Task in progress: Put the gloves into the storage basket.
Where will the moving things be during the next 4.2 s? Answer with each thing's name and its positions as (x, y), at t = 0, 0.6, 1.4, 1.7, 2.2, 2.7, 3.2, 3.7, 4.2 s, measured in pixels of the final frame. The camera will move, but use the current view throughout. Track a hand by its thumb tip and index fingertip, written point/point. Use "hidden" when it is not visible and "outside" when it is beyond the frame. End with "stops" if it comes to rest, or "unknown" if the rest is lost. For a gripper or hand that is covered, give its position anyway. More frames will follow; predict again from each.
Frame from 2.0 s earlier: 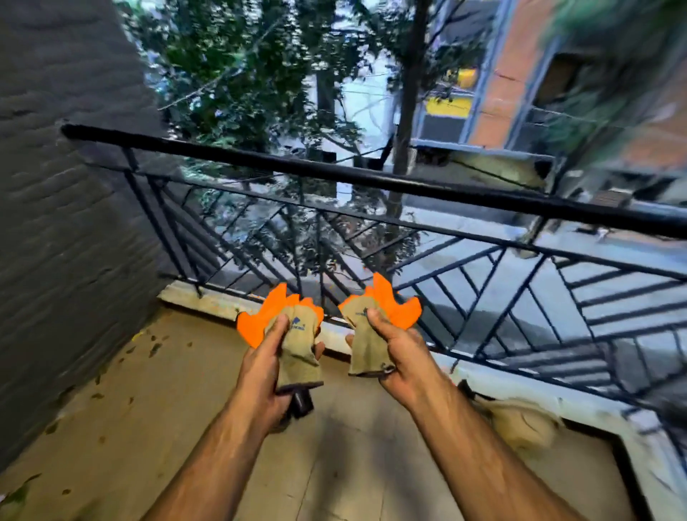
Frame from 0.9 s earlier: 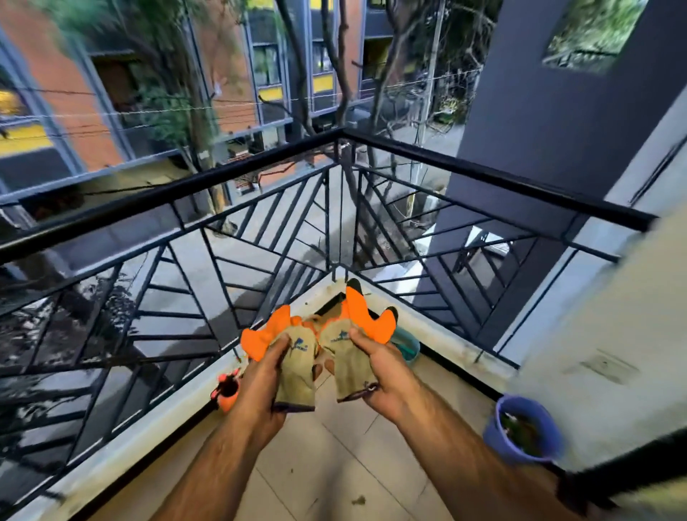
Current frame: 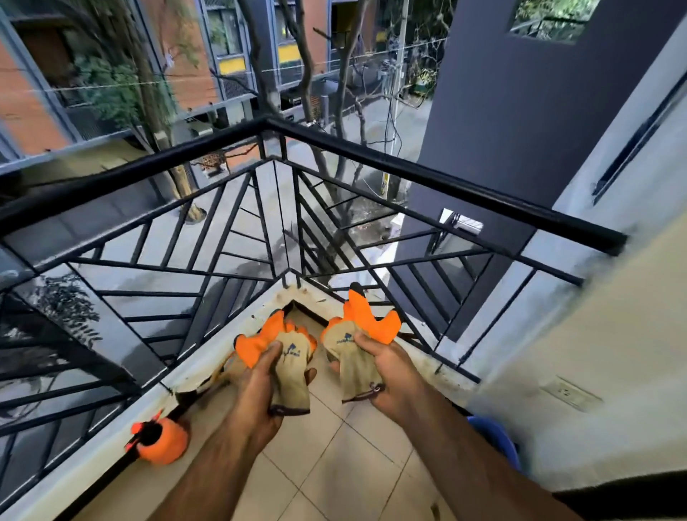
orange and beige work glove: (284, 358) (324, 302) (343, 345) (339, 358) (327, 350) (335, 347) stops
orange and beige work glove: (356, 344) (386, 276) (365, 338) (361, 351) (346, 357) (353, 363) (353, 359) (349, 363) (347, 359)
left hand: (284, 343)/(297, 343) (318, 303)/(323, 304) (339, 346)/(340, 342) (333, 357)/(335, 355) (320, 347)/(324, 344) (328, 342)/(332, 339) (336, 344)/(340, 342) (328, 343)/(332, 340) (329, 343)/(334, 340)
right hand: (354, 336)/(346, 334) (383, 294)/(374, 281) (367, 348)/(358, 342) (363, 358)/(356, 352) (352, 365)/(347, 366) (356, 364)/(356, 363) (357, 353)/(358, 356) (344, 358)/(344, 352) (342, 363)/(339, 349)

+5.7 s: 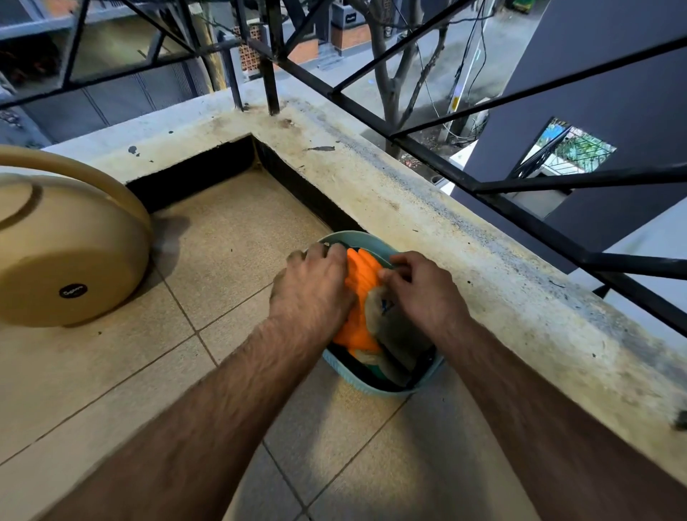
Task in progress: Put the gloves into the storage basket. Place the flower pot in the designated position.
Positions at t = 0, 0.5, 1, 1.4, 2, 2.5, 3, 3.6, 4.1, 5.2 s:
orange and beige work glove: (376, 309) (361, 306) (353, 301) (353, 301) (353, 301) (353, 301) (353, 301) hidden hidden hidden
left hand: (354, 284)/(341, 253) (358, 321)/(343, 275) (344, 275)/(320, 220) (329, 342)/(279, 245) unknown
right hand: (382, 267)/(390, 255) (357, 290)/(358, 264) (366, 257)/(379, 227) (376, 311)/(401, 245) unknown

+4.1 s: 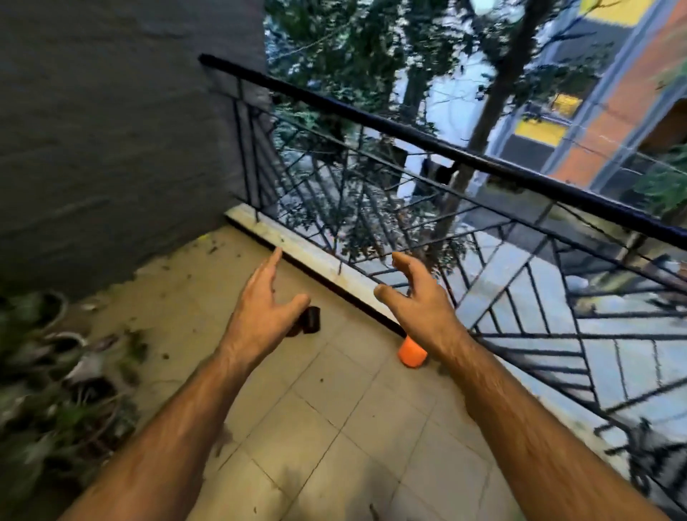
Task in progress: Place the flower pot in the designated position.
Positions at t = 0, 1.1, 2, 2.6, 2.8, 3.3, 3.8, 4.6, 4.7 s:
small black plastic flower pot: (295, 324) (295, 324) (295, 324) (295, 324) (295, 324) (295, 324) (295, 324) (281, 319) (281, 315)
left hand: (304, 292)/(276, 249) (274, 258)/(232, 247) (270, 209)/(238, 200) (264, 210)/(249, 195) (275, 222)/(262, 209) (295, 293)/(287, 282) (287, 335)/(281, 320) (289, 324)/(279, 324) (289, 319)/(279, 320)
right hand: (375, 283)/(391, 247) (327, 231)/(332, 212) (297, 204)/(298, 192) (279, 203)/(288, 193) (287, 218)/(295, 207) (308, 281)/(309, 274) (305, 325)/(310, 316) (302, 317)/(308, 313) (300, 314)/(306, 311)

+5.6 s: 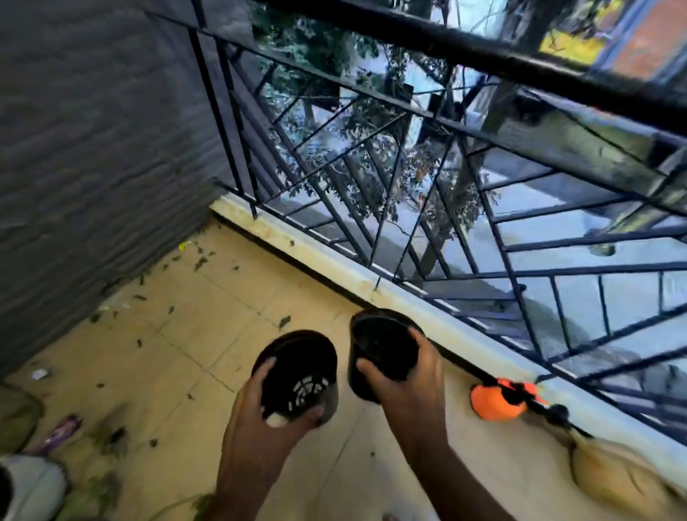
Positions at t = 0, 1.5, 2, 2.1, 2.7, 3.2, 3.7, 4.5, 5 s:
small black plastic flower pot: (297, 376) hidden hidden hidden hidden hidden hidden outside outside
small black plastic flower pot: (383, 352) hidden hidden hidden hidden hidden hidden outside outside

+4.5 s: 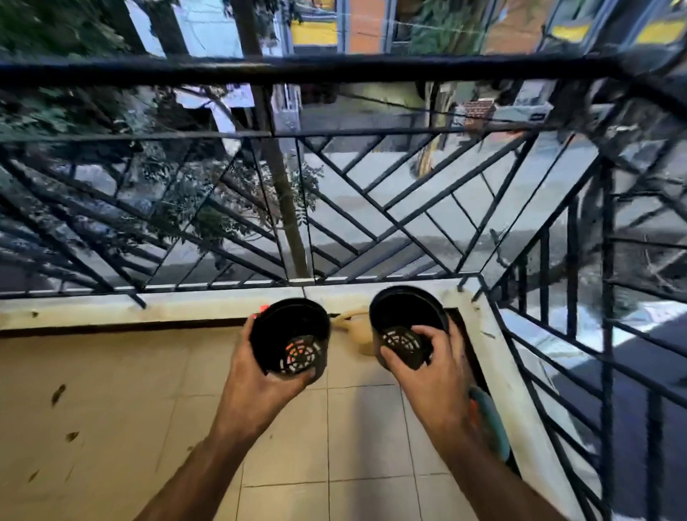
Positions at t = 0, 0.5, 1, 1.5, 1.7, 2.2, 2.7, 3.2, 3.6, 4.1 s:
small black plastic flower pot: (291, 339) (297, 362) (306, 384) (298, 386) (296, 385) (299, 378) (304, 369) stops
small black plastic flower pot: (408, 327) (362, 358) (351, 376) (343, 371) (346, 369) (341, 371) (344, 368) stops
left hand: (321, 379)/(263, 311) (312, 387)/(283, 351) (316, 402)/(293, 371) (306, 400)/(285, 374) (305, 399)/(282, 373) (309, 392)/(282, 367) (313, 380)/(286, 357) (313, 379)/(291, 355) (313, 383)/(291, 359) (309, 376)/(298, 363)
right hand: (384, 351)/(413, 326) (345, 376)/(364, 361) (341, 385)/(355, 381) (336, 378)/(347, 377) (337, 376)/(347, 375) (330, 382)/(357, 358) (333, 379)/(343, 361) (342, 375)/(341, 366) (338, 376)/(355, 358) (340, 374)/(348, 368)

